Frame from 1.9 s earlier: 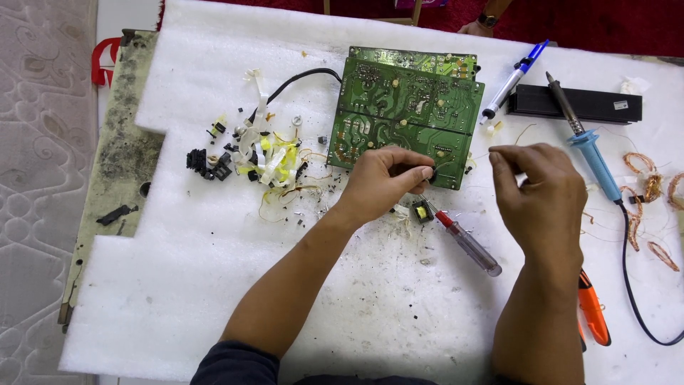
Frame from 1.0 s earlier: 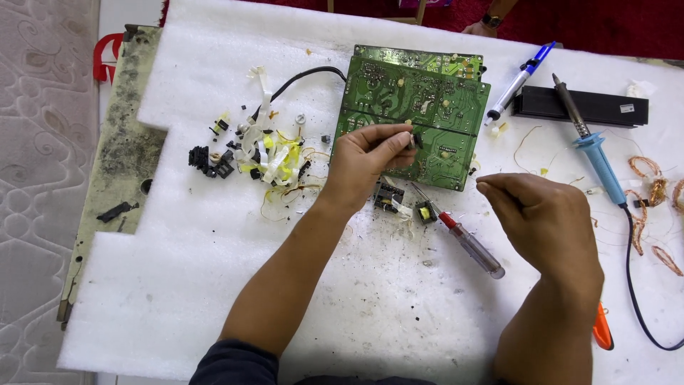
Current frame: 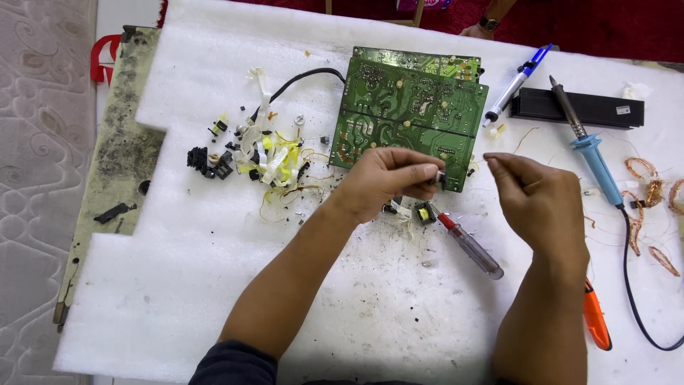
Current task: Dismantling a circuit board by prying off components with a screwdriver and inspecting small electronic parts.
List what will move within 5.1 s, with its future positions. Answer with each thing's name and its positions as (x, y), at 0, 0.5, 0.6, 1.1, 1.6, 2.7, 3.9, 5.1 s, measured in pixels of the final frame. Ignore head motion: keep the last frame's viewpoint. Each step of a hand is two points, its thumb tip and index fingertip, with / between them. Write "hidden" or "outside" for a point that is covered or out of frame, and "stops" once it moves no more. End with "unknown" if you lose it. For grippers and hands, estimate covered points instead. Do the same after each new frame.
small black bobbin: (440, 178) (425, 162) (430, 162) (420, 154) (439, 178) (427, 157) (436, 174) (444, 174)
left hand: (432, 175)/(441, 165) (425, 163)/(427, 151) (424, 157)/(427, 146) (418, 156)/(421, 145) (433, 176)/(437, 166) (419, 151)/(423, 143) (431, 171)/(434, 162) (432, 169)/(441, 159)
right hand: (490, 166)/(489, 157) (440, 185)/(444, 186) (433, 202)/(434, 200) (463, 182)/(480, 137) (481, 147)/(477, 142) (449, 195)/(446, 190) (455, 164)/(451, 155) (450, 174)/(442, 161)

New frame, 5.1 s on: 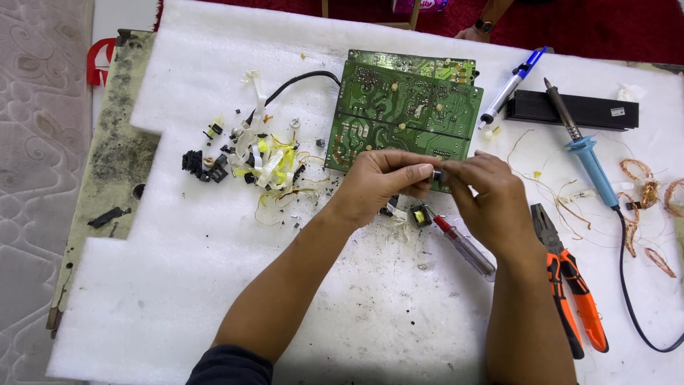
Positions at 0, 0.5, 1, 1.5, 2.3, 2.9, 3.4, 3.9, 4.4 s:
small black bobbin: (439, 176) (423, 156) (413, 142) (435, 173) (405, 148) hidden hidden hidden hidden
left hand: (428, 172)/(436, 161) (410, 154)/(417, 145) (401, 147)/(406, 135) (426, 164)/(431, 156) (400, 151)/(404, 139) (289, 140)/(286, 134) (374, 217)/(396, 194) (384, 197)/(385, 205) (276, 150)/(280, 116)
right hand: (445, 176)/(438, 164) (466, 170)/(460, 161) (495, 160)/(490, 151) (447, 172)/(444, 165) (587, 149)/(578, 138) (512, 163)/(500, 154) (494, 168)/(504, 170) (593, 151)/(597, 145) (600, 170)/(578, 149)

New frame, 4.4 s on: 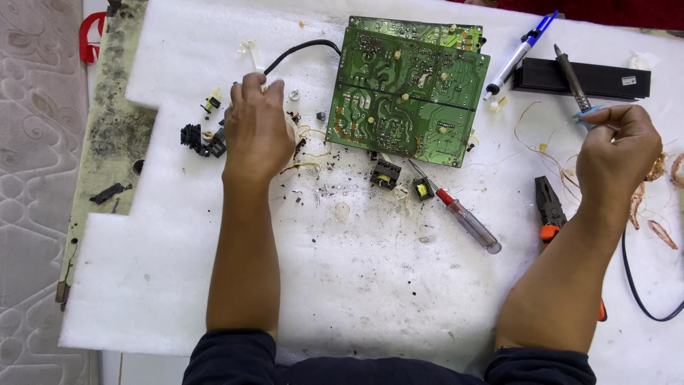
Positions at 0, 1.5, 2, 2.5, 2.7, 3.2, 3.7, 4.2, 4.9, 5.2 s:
black transformer with yellow band: (386, 174) (386, 174) (386, 174) (386, 174) (386, 174) (386, 174) (386, 174) (386, 174) (387, 170) (473, 157)
left hand: (277, 124)/(279, 89) (411, 159)/(416, 150) (411, 153)/(423, 150) (400, 127)/(411, 119) (387, 116)/(396, 111) (409, 126)/(415, 121) (418, 132)/(421, 128) (307, 117)/(303, 127) (331, 106)/(330, 110) (349, 102)/(341, 86)
right hand: (609, 141)/(587, 119) (475, 137)/(474, 125) (475, 147)/(473, 139) (467, 149)/(473, 137) (473, 143)/(474, 134) (413, 141)/(418, 128) (415, 144)/(422, 143) (412, 187)/(414, 170) (384, 186)/(385, 155) (470, 174)/(476, 146)

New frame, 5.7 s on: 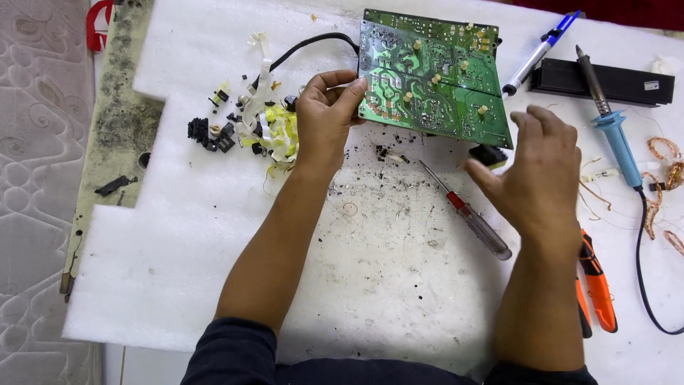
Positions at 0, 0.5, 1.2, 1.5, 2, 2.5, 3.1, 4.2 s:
green circuit board with black stripe: (434, 81) (447, 70) (449, 71) (449, 72) (449, 73) (450, 74) (447, 72) (447, 77)
pile of tape and plastic scraps: (274, 130) (274, 130) (274, 130) (274, 130) (275, 129) (257, 120) (269, 126) (251, 116)
left hand: (363, 81)/(354, 76) (393, 108)/(386, 98) (345, 133)/(345, 137) (416, 188)/(426, 146) (358, 151)/(363, 120) (328, 145)/(334, 113) (414, 154)/(405, 107) (320, 133)/(319, 120)
right hand: (466, 165)/(515, 112) (490, 107)/(500, 94) (487, 109)/(500, 95) (489, 115)/(500, 94) (488, 115)/(500, 94) (489, 117)/(502, 95) (490, 115)/(502, 94) (486, 122)/(500, 95)

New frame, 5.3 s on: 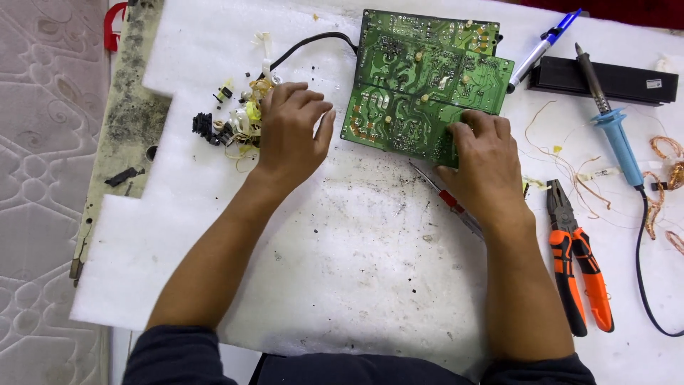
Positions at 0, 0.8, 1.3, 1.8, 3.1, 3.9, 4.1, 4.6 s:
green circuit board with black stripe: (426, 98) (417, 101) stops
loose copper wire strands: (581, 183) (581, 183) (581, 183) hidden (493, 198) (468, 95) (445, 97) (433, 100)
left hand: (333, 114)/(329, 109) (344, 107)/(343, 96) (342, 101)/(333, 85) (448, 140)/(436, 113) (483, 192)/(486, 186) (413, 89)/(420, 113) (386, 70)/(403, 29) (449, 206)/(466, 86)
right hand: (442, 169)/(452, 128) (480, 130)/(487, 106) (597, 154)/(607, 135) (558, 176)/(582, 157) (496, 207)/(500, 189) (503, 116)/(508, 85) (489, 95)/(492, 76) (424, 149)/(420, 140)

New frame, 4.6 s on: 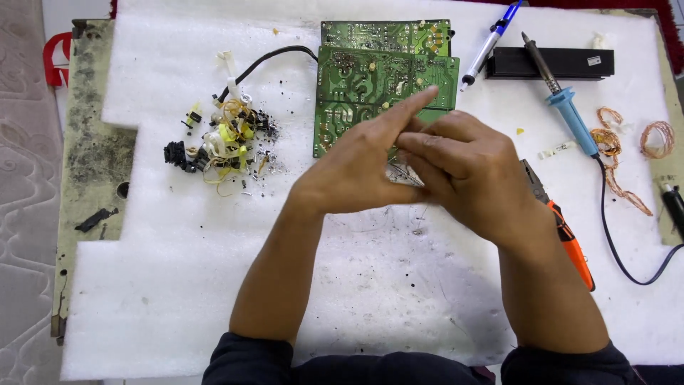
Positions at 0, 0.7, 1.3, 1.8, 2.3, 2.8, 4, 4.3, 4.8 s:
loose copper wire strands: (406, 103) (390, 110) (356, 119) (356, 146) (341, 111) hidden (402, 152) (416, 166) (433, 124)
left hand: (438, 202)/(437, 88) (420, 118)/(396, 125) (293, 74)/(347, 63) (308, 61)/(336, 76) (352, 84)/(393, 67) (338, 87)/(347, 39) (397, 115)/(421, 82) (408, 172)/(418, 160) (433, 142)/(442, 134)
right hand: (407, 152)/(402, 143) (413, 128)/(408, 102) (366, 190)/(428, 86) (443, 192)/(460, 75) (389, 169)/(372, 146) (376, 157)/(378, 116) (424, 161)/(423, 170) (426, 170)/(426, 169) (445, 119)/(440, 116)

